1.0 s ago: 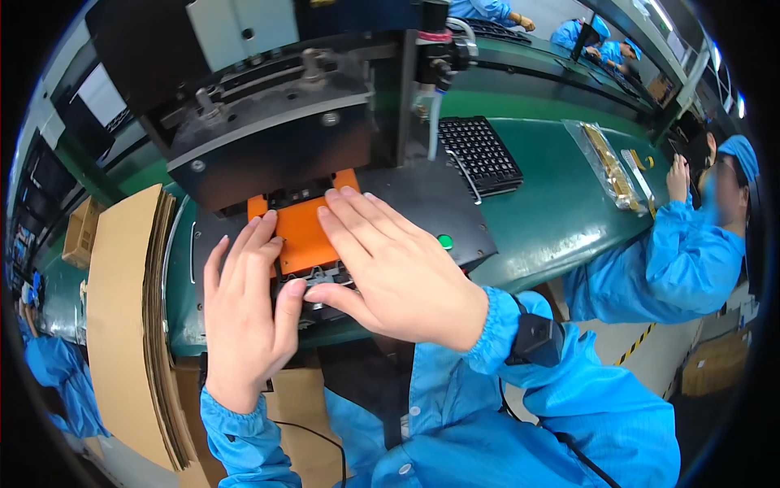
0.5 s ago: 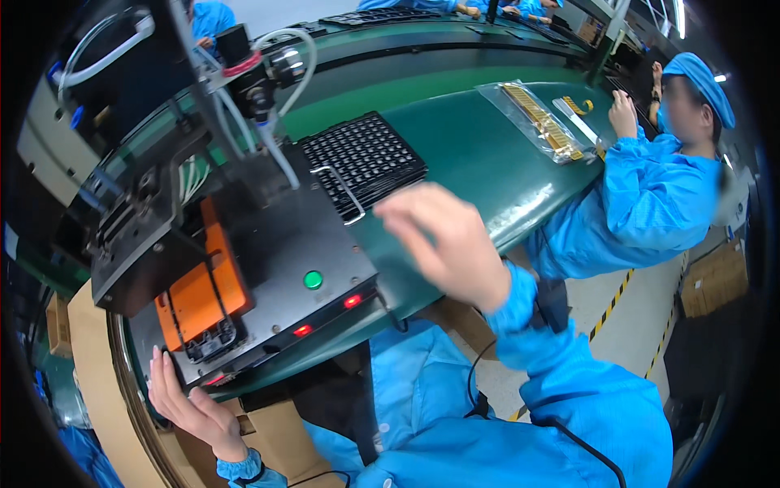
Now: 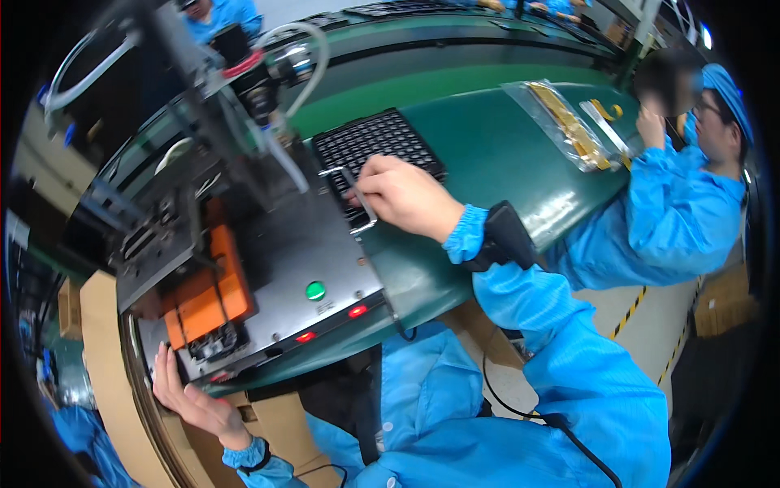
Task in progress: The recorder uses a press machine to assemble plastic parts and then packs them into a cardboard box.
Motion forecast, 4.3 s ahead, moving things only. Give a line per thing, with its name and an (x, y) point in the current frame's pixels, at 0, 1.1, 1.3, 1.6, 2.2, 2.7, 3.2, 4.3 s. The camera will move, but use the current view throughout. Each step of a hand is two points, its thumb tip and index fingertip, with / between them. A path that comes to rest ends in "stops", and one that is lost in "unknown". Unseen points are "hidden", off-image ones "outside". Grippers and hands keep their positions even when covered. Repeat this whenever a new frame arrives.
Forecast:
black plastic housing frame: (210, 326) (210, 326) (210, 326) (210, 326) (203, 304) (246, 453) (269, 457) (258, 428)
left hand: (186, 384)/(168, 350) (265, 427)/(247, 388) (294, 448)/(285, 410) (276, 427)/(265, 397) (227, 338)/(203, 305) outside (241, 460)/(244, 459) (279, 417)/(277, 412)
right hand: (365, 198)/(363, 197) (508, 150)/(508, 152) (507, 150)/(506, 153) (501, 153)/(501, 155) (487, 163)/(487, 163) (492, 163)/(492, 164) (508, 148)/(508, 147) (510, 151)/(511, 147)

